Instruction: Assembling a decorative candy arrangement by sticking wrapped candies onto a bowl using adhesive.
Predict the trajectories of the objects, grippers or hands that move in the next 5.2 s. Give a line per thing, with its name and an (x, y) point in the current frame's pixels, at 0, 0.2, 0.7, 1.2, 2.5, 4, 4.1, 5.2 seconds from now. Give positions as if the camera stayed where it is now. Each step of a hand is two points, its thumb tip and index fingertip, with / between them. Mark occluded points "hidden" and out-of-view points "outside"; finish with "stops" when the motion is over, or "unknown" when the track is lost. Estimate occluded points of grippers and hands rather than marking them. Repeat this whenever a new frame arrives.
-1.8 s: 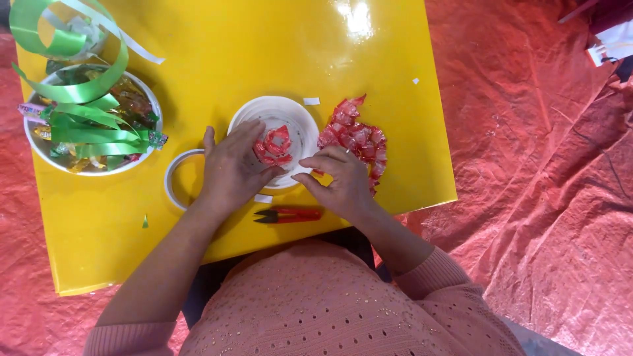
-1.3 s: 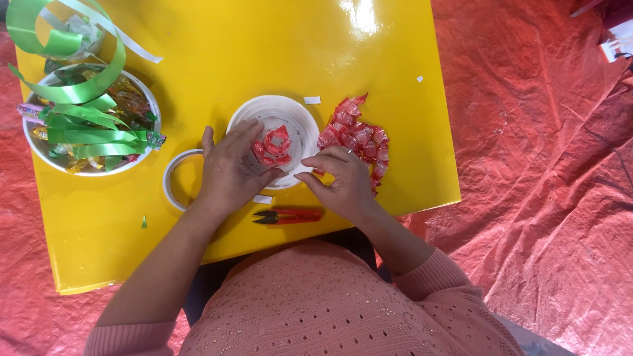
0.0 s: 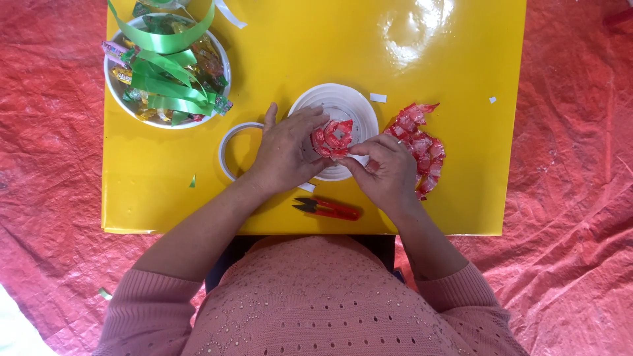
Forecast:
left hand: (334, 161)/(328, 122) (335, 161)/(329, 119) (337, 172)/(320, 100) (328, 191)/(300, 115) (290, 177)/(294, 179) (322, 161)/(327, 115) (323, 162)/(326, 114) (326, 155)/(330, 148)
right hand: (345, 158)/(350, 155) (350, 160)/(353, 155) (363, 166)/(365, 160) (406, 182)/(411, 180) (378, 164)/(380, 157) (338, 159)/(346, 152) (335, 164)/(348, 156) (344, 149)/(347, 145)

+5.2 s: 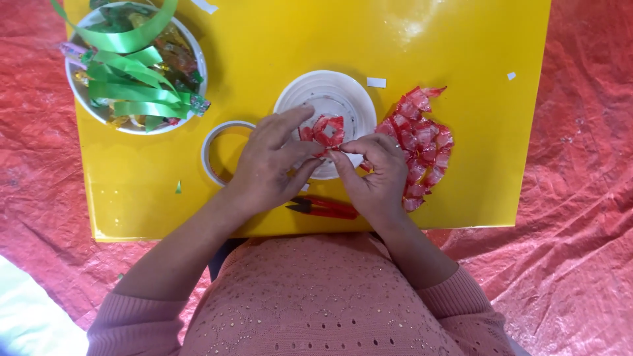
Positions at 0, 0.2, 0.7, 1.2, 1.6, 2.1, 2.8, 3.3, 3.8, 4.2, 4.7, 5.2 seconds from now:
red wrapped candy: (326, 152) (328, 153) (328, 153) (328, 162) (349, 174) hidden hidden hidden hidden hidden hidden hidden
pile of red wrapped candies: (419, 143) (419, 143) (419, 143) (419, 143) (419, 143) (419, 143) (419, 143) (430, 153) (434, 155) (434, 144) (426, 141) (426, 140)
left hand: (318, 157)/(321, 151) (320, 155)/(323, 150) (318, 153)/(323, 149) (316, 152)/(321, 147) (317, 151)/(323, 136) (286, 173)/(283, 160) (326, 197)/(334, 186) (401, 157)/(416, 135) (387, 153)/(397, 137) (395, 161)/(402, 149) (395, 181)/(399, 170) (404, 174)/(401, 167)
right hand: (336, 153)/(339, 148) (337, 155)/(339, 153) (334, 158)/(336, 154) (331, 171)/(332, 167) (357, 191)/(351, 188) (460, 119)/(464, 113) (441, 112)/(434, 102) (449, 129)/(448, 114) (465, 130)/(464, 115) (416, 168)/(418, 155) (411, 170)/(414, 167) (413, 177)/(417, 173)

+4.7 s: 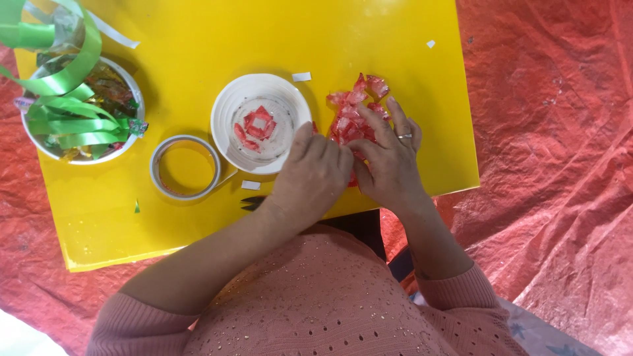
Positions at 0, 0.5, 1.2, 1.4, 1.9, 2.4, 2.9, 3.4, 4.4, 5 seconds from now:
red wrapped candy: hidden hidden hidden hidden hidden hidden hidden hidden (330, 162) (315, 208)
pile of red wrapped candies: (354, 121) (351, 120) (348, 122) (349, 124) (363, 133) (362, 134) (363, 136) (360, 137) (345, 132) (345, 132)
left hand: (337, 165)/(338, 154) (341, 156)/(338, 150) (347, 163)/(345, 153) (342, 166)/(343, 154) (339, 166)/(344, 141) (334, 174)/(332, 160) (333, 165)/(343, 143) (322, 173)/(327, 164) (291, 198)/(292, 194) (313, 221)/(312, 196)
right hand: (346, 150)/(350, 148) (351, 157)/(355, 153) (354, 156)/(360, 154) (353, 155)/(357, 152) (385, 144)/(386, 139) (384, 147)/(387, 142) (390, 151)/(394, 143) (382, 156)/(385, 142) (331, 164)/(328, 158) (322, 210)/(321, 219)

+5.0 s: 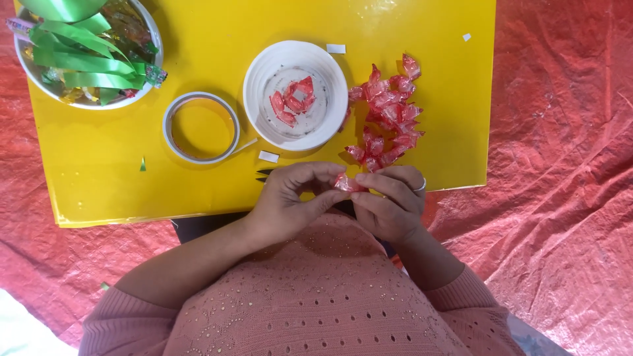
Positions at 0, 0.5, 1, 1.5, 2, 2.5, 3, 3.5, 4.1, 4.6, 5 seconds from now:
red wrapped candy: (347, 183) (331, 181) (320, 143) (318, 166) (319, 180) (317, 186) (324, 181) (314, 175) (316, 186) (324, 149) (318, 128)
left hand: (343, 196)/(345, 170) (325, 187)/(326, 169) (305, 166)/(302, 156) (319, 182)/(322, 178) (303, 196)/(305, 190) (315, 186)/(321, 177) (317, 181)/(322, 176) (316, 179)/(318, 169) (314, 189)/(312, 186) (285, 159)/(278, 141) (291, 140)/(256, 79)
right hand: (354, 186)/(351, 195) (328, 183)/(329, 177) (326, 143)/(320, 133) (321, 176)/(319, 148) (317, 185)/(321, 188) (311, 198)/(319, 199) (318, 186)/(323, 195) (329, 184)/(328, 160) (326, 177)/(322, 178) (337, 141)/(332, 143) (322, 136)/(323, 119)

